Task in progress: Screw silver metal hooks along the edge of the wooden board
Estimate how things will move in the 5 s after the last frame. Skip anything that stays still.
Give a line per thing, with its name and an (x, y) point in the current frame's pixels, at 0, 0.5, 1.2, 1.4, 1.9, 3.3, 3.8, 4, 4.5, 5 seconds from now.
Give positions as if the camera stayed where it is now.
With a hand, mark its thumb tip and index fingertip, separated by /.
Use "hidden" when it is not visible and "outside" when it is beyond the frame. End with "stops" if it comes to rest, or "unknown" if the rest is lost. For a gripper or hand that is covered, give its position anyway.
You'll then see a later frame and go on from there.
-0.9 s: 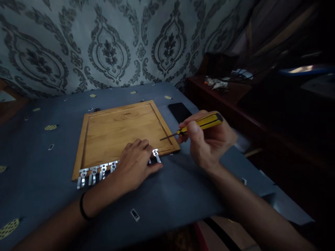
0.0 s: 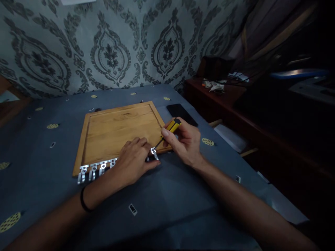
yellow and black screwdriver: (168, 131) (165, 134) (161, 133) (163, 130) (164, 128) (166, 129) (163, 130) (161, 128) (161, 133) (171, 124)
right hand: (159, 129)/(166, 136) (153, 134)/(161, 138) (148, 138)/(159, 139) (151, 133)/(162, 137) (152, 131)/(161, 135) (152, 131)/(164, 137) (151, 134)/(161, 138) (151, 133)/(151, 128) (147, 141)/(159, 138) (155, 126)/(164, 128)

